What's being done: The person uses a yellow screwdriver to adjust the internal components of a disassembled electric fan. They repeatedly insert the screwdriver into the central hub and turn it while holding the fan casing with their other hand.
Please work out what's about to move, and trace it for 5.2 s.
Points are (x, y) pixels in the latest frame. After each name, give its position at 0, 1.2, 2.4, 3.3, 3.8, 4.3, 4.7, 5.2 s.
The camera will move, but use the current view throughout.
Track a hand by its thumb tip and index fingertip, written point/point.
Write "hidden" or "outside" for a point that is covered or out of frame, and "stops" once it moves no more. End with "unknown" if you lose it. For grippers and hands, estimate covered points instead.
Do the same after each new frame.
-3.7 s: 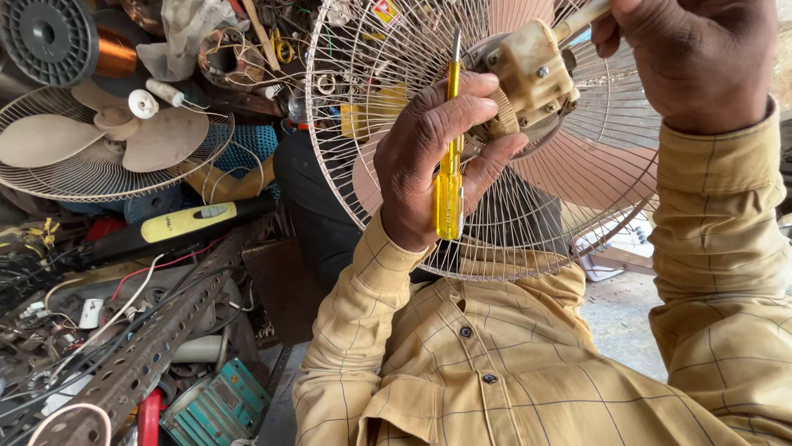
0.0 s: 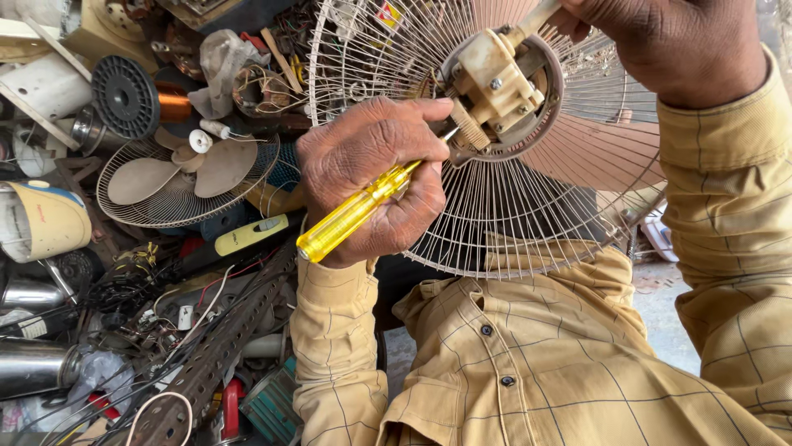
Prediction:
yellow screwdriver: (369, 202) (381, 193) (390, 171) (372, 168) (373, 172) (372, 174) (372, 174) (363, 165)
left hand: (434, 155)/(439, 142) (440, 153)/(439, 140) (437, 150)/(434, 135) (427, 140)/(422, 125) (426, 144)/(420, 131) (426, 145)/(420, 133) (424, 146)/(414, 144) (425, 143)/(415, 135)
right hand: (588, 2)/(580, 24) (583, 5)/(577, 8) outside outside outside outside outside outside

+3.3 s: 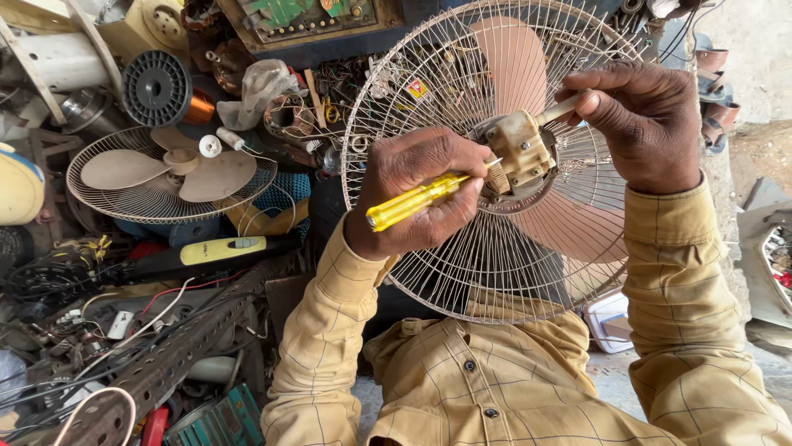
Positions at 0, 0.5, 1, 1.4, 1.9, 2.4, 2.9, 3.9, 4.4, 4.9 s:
yellow screwdriver: (424, 196) (424, 199) (423, 201) (425, 201) (419, 192) (424, 196) (421, 200) (476, 271) (448, 257) (456, 216)
left hand: (473, 185)/(476, 171) (471, 187)/(474, 175) (470, 189)/(473, 177) (470, 189)/(468, 183) (471, 186)/(470, 177) (476, 183)/(477, 177) (470, 186)/(474, 181) (508, 233)/(495, 229) (475, 223)/(475, 221) (507, 191)/(496, 156)
right hand: (581, 100)/(576, 89) (583, 98)/(575, 96) (580, 100)/(573, 90) (579, 104)/(572, 87) (592, 90)/(572, 96) (587, 92)/(571, 96) (591, 92)/(575, 96) (592, 94)/(575, 98) (573, 103)/(555, 98) (572, 106)/(554, 87)

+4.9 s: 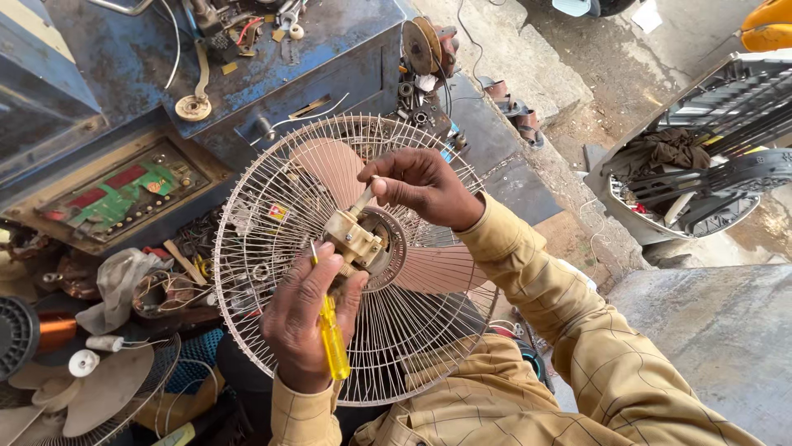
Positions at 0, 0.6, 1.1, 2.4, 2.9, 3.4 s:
yellow screwdriver: (328, 322) (230, 353) (264, 311) (278, 329) (312, 332) (321, 309)
electric fan with pink blades, wire cage and motor: (363, 248) (356, 252) (361, 248) (369, 246) (343, 257) (319, 282)
left hand: (363, 277)/(334, 257) (271, 321)/(266, 275) (326, 265)/(306, 261) (340, 290)/(323, 286) (344, 283)/(316, 282) (346, 258)/(288, 266)
right hand: (380, 189)/(363, 179) (379, 195)/(360, 183) (386, 187)/(373, 178) (402, 183)/(402, 186) (370, 306)/(366, 244) unknown

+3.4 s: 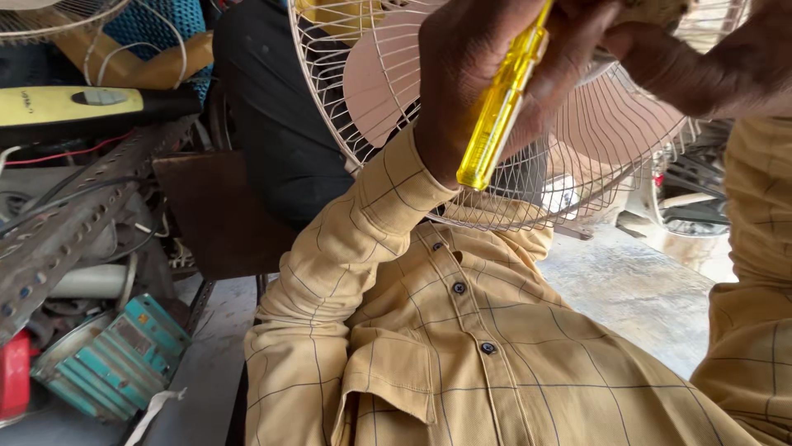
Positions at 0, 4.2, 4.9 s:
yellow screwdriver: (514, 74) (476, 132) (439, 150)
left hand: (599, 20)/outside (567, 81)/(597, 70) (512, 79)/(540, 77)

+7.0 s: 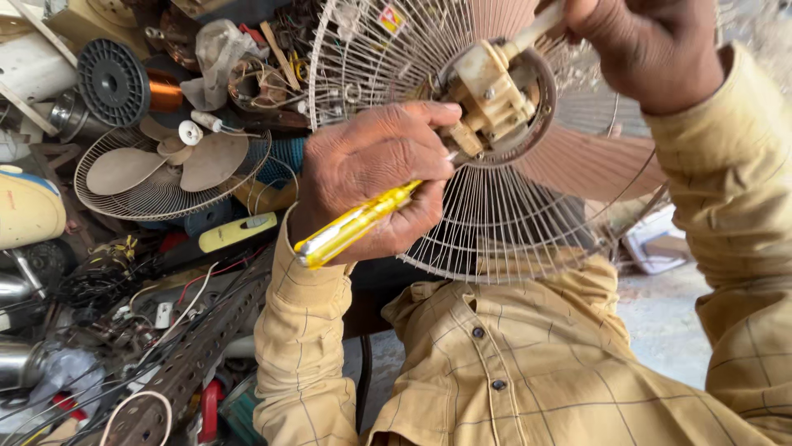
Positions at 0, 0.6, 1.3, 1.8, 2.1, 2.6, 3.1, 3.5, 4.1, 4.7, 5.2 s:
yellow screwdriver: (369, 217) (384, 210) (369, 211) (372, 215) (393, 216) (388, 221) (383, 221) (385, 230) (395, 222) (405, 225) (392, 232)
left hand: (453, 161)/(447, 161) (459, 158)/(452, 151) (444, 160)/(443, 157) (435, 166)/(438, 166) (454, 161)/(459, 149) (445, 159)/(448, 158) (451, 165)/(451, 163) (436, 167)/(440, 170) (454, 163)/(451, 161) (454, 169)/(455, 159) (459, 176)/(454, 167)
right hand: (580, 21)/(563, 18) (599, 15)/(578, 18) (589, 34)/(580, 32) (582, 38)/(574, 31) (577, 40)/(571, 32) (570, 38)/(565, 25) (568, 50)/(563, 38) (566, 49)/(561, 37) stops

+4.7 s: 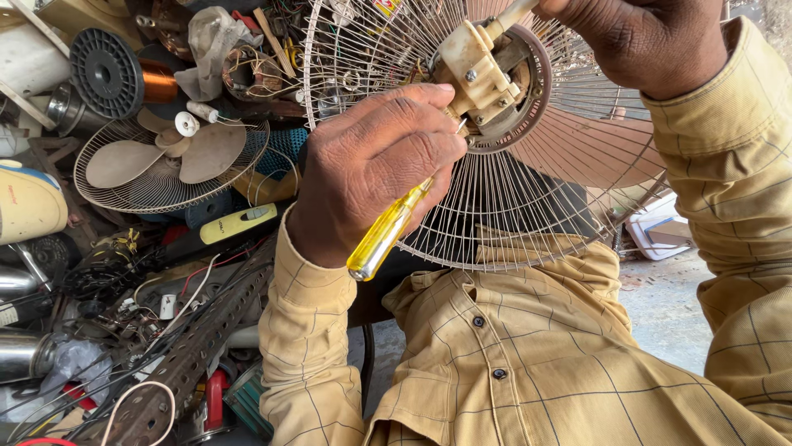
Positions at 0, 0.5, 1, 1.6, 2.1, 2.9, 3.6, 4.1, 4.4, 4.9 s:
yellow screwdriver: (398, 213) (385, 221) (381, 227) (371, 210) (416, 162) (387, 188) (391, 185) (382, 180) (378, 187) (376, 201)
left hand: (448, 156)/(448, 146) (453, 163)/(446, 154) (447, 158)/(443, 157) (435, 149)/(430, 147) (477, 126)/(428, 84) (449, 138)/(446, 124) (453, 133)/(440, 120) (447, 132)/(440, 118) (448, 139)/(433, 133) (440, 142)/(435, 147)
right hand: (561, 27)/(556, 14) (561, 26)/(554, 15) (561, 22)/(554, 11) (566, 0)/outside outside outside outside outside outside outside

